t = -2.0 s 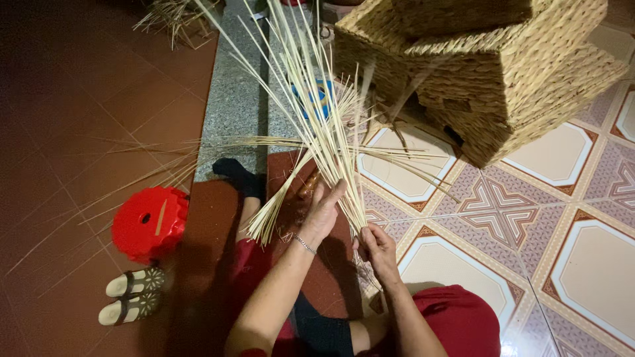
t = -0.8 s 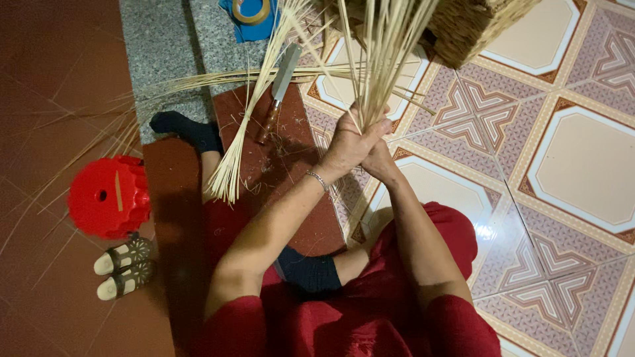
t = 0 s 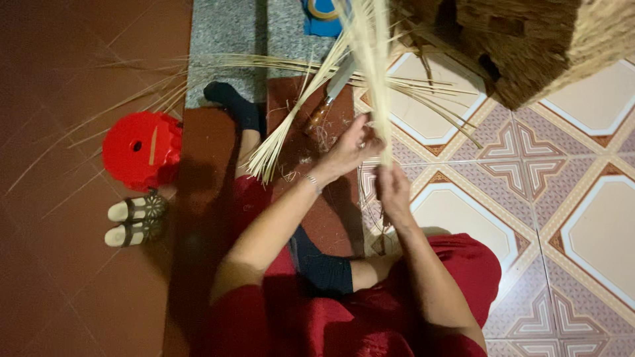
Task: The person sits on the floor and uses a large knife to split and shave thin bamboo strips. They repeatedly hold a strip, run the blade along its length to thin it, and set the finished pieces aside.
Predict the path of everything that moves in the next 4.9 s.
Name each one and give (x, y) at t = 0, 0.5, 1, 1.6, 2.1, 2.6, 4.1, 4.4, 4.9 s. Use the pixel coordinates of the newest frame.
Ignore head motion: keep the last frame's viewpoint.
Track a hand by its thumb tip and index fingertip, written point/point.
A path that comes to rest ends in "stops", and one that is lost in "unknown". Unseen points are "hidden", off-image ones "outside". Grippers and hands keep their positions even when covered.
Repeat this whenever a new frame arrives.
loose bundle of thin tan bamboo strips: (377, 84) (503, 117) (536, 222) (473, 172) (435, 104) (454, 132) (548, 330) stops
tied bundle of pale bamboo strips: (303, 99) (303, 99) (316, 193) (60, 127) (74, 39) (19, 75) (81, 273) (273, 324) outside
left hand: (398, 129)/(393, 105) (272, 126)/(266, 119) (282, 224)/(273, 210) (151, 157)/(151, 148) (138, 128)/(141, 122) (147, 148)/(162, 149) (204, 293)/(231, 277) outside/(311, 349) outside/(261, 347)
right hand: (374, 142)/(364, 150) (462, 169)/(444, 176) (488, 275)/(464, 275) (416, 244)/(393, 243) (381, 184)/(361, 189) (386, 197)/(364, 194) (433, 258)/(462, 245) (283, 319)/(306, 267) outside/(308, 309)

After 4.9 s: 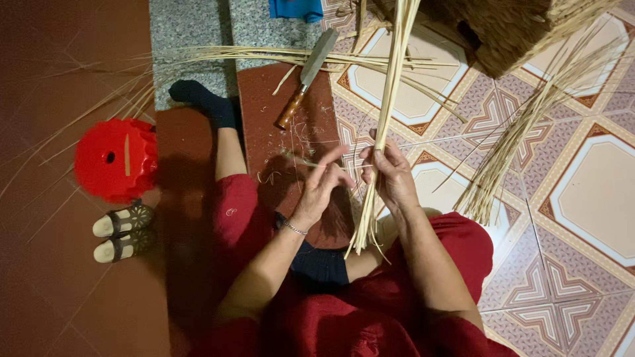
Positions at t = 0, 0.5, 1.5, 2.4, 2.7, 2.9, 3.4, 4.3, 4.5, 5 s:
tied bundle of pale bamboo strips: (387, 104) (380, 113) (344, 117) (287, 123) (224, 113) (193, 113) (144, 134) (136, 87) (143, 80) (158, 54)
thin bamboo sliver: hidden hidden hidden hidden hidden hidden hidden (397, 115) (461, 117) (468, 84)
left hand: (336, 162)/(343, 142) (304, 161)/(290, 138) (341, 177)/(350, 178) (302, 156)/(310, 150) (269, 143)/(267, 134) (240, 141)/(236, 130) (211, 137)/(197, 132) (189, 97)/(173, 91) (181, 83)/(165, 78) (222, 75)/(207, 68)
right hand: (373, 141)/(367, 122) (362, 164)/(359, 137) (352, 174)/(348, 167) (379, 195)/(383, 204) (447, 181)/(443, 186) (430, 160)/(429, 165) (347, 176)/(360, 173) (387, 119)/(391, 122) (458, 108)/(463, 108) (407, 91)/(426, 73)

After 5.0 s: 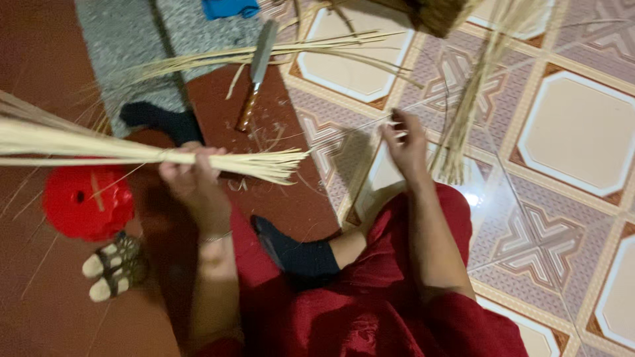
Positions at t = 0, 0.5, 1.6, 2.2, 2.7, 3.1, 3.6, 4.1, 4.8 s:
tied bundle of pale bamboo strips: (134, 152) (112, 123) (51, 178) outside outside outside outside (71, 128) (112, 150)
left hand: (200, 152)/(184, 148) (242, 160)/(228, 147) (224, 211)/(222, 201) (154, 215)/(153, 207) (91, 194)/(90, 186) (55, 135)/(49, 127) (130, 140)/(121, 130) (159, 167)/(153, 157) (189, 173)/(177, 164)
right hand: (377, 121)/(392, 100) (273, 183)/(271, 167) (298, 231)/(303, 228) (278, 238)/(281, 229) (250, 195)/(244, 189) (223, 152)/(228, 155) (250, 171)/(253, 173) (272, 169)/(270, 165) (266, 212)/(267, 199)

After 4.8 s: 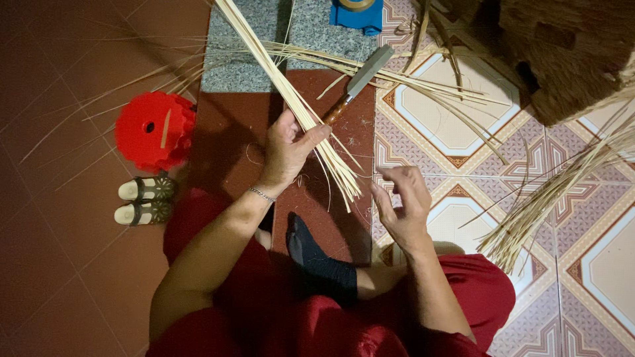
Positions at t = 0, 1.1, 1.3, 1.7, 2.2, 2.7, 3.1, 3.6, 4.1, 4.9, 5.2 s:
tied bundle of pale bamboo strips: (283, 87) (264, 23) (301, 14) (469, 143) (422, 172) (393, 169) (386, 163) (391, 164) (381, 152) (359, 150) (301, 153)
single long pale bamboo strip: hidden hidden hidden hidden hidden hidden hidden hidden (473, 170) (494, 174) (506, 185)
left hand: (326, 129)/(318, 119) (331, 103)/(334, 95) (335, 106)/(338, 102) (334, 160)/(341, 149) (352, 184)/(354, 164) (364, 174)/(365, 172) (364, 168)/(360, 173) (365, 176)/(360, 180) (360, 164)/(358, 166) (359, 151)/(354, 162) (321, 146)/(313, 154)
right hand: (370, 186)/(378, 176) (360, 186)/(359, 181) (357, 203)/(363, 192) (462, 170)/(477, 143) (397, 174)/(392, 173) (391, 177)/(387, 175) (404, 189)/(402, 196) (437, 172)/(438, 175) (439, 179)/(439, 172) (511, 169)/(509, 168) (604, 191)/(598, 192)

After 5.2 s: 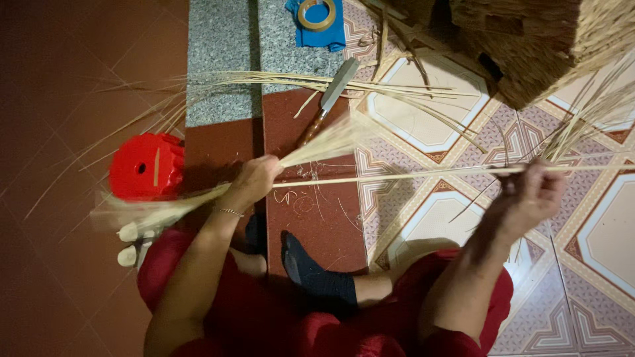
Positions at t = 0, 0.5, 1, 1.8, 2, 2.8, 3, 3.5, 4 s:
tied bundle of pale bamboo strips: (268, 171) (245, 147) (277, 137) (499, 189) (429, 204) (459, 192) (463, 149) outside outside
single long pale bamboo strip: (456, 172) (445, 167) (461, 173) (443, 203) (465, 186) (419, 193) (376, 149) (378, 145) (354, 126)
left hand: (286, 162)/(280, 170) (253, 148)/(245, 141) (274, 141)/(277, 133) (427, 209)/(445, 169) (410, 214)/(412, 193) (463, 67)/(537, 95) (386, 59)/(445, 35) (396, 177)/(418, 198) (355, 213)/(364, 216)
right hand: (539, 163)/(535, 164) (555, 154)/(548, 162) (533, 160)/(535, 169) (465, 194)/(464, 194) (470, 189)/(469, 186) (362, 278)/(331, 244) (396, 245)/(385, 234) (632, 259)/(606, 247) (596, 239)/(589, 238)

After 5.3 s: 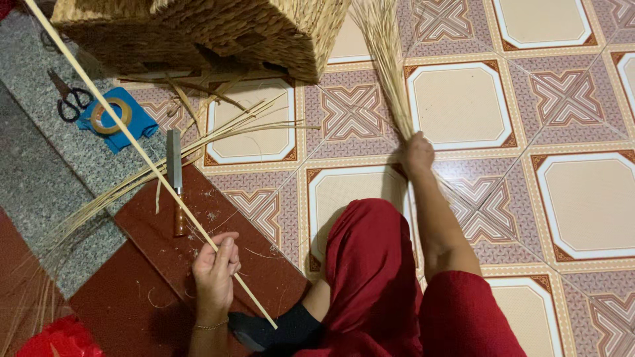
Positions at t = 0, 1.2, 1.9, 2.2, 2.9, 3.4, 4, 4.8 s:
loose bundle of thin tan bamboo strips: (394, 89) (426, 130) (426, 130) (426, 130) (430, 117) (434, 96) (420, 103) (420, 103)
tied bundle of pale bamboo strips: (397, 89) (429, 128) (441, 128) (455, 125) (436, 96) (437, 89) (440, 112) hidden
single long pale bamboo strip: (149, 164) (92, 265) (147, 294) (157, 295) (155, 272) (140, 269) (64, 254) outside
left hand: (229, 238)/(236, 232) (93, 269)/(111, 258) (85, 286)/(99, 278) (94, 284)/(107, 272) (118, 255)/(134, 249) (116, 257)/(130, 254) (118, 238)/(118, 228) (200, 246)/(197, 231)
right hand: (402, 140)/(416, 129) (245, 270)/(240, 270) (447, 171)/(468, 164) (460, 154)/(469, 151) (417, 141)/(459, 116) (446, 138)/(459, 140) (294, 206)/(280, 189) (202, 238)/(212, 240)

